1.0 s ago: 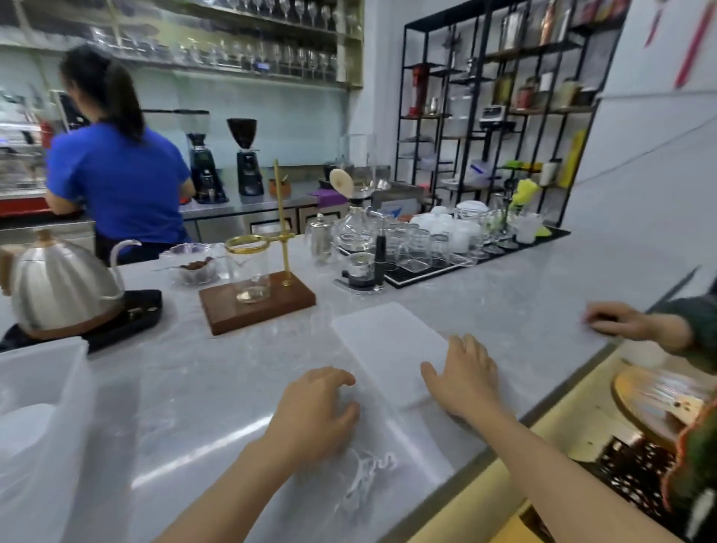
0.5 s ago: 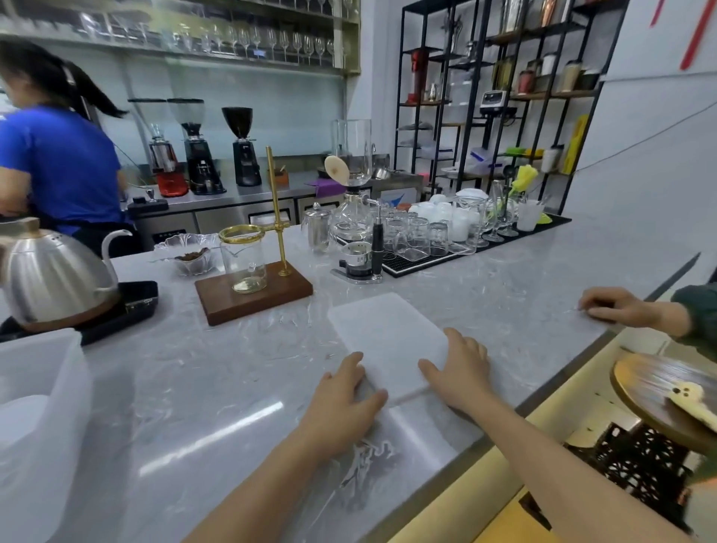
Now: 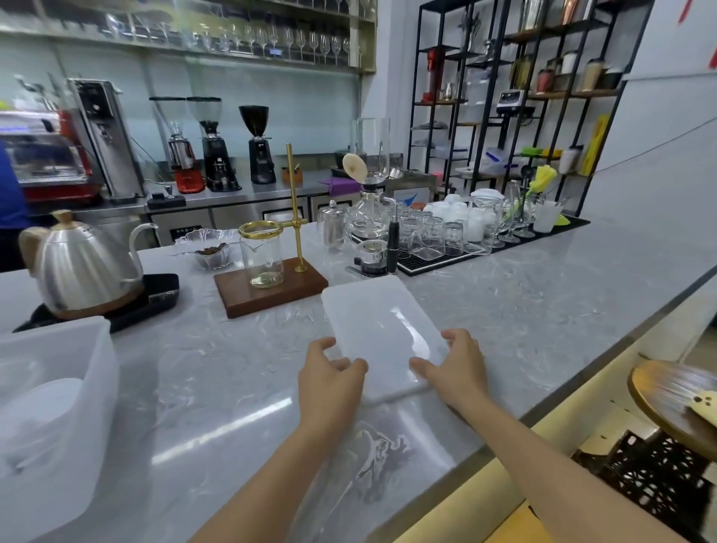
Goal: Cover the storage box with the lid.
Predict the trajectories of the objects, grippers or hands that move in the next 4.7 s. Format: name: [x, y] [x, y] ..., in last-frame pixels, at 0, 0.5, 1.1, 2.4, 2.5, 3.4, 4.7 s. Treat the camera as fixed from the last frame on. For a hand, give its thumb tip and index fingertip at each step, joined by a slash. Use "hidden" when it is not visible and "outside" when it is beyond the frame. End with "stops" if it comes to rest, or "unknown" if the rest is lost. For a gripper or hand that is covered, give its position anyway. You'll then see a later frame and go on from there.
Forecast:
translucent white plastic lid: [381, 336] [324, 304] [159, 275] outside outside [2, 409] [24, 404]
left hand: [358, 364]/[335, 338] [283, 350]/[261, 333] [77, 301]/[93, 301] outside outside outside [22, 368]/outside
right hand: [411, 361]/[442, 336] [361, 336]/[396, 298] [203, 307]/[234, 275] [57, 395]/[77, 365] [61, 396]/[78, 368] [14, 374]/[53, 322] [44, 360]/[73, 305]

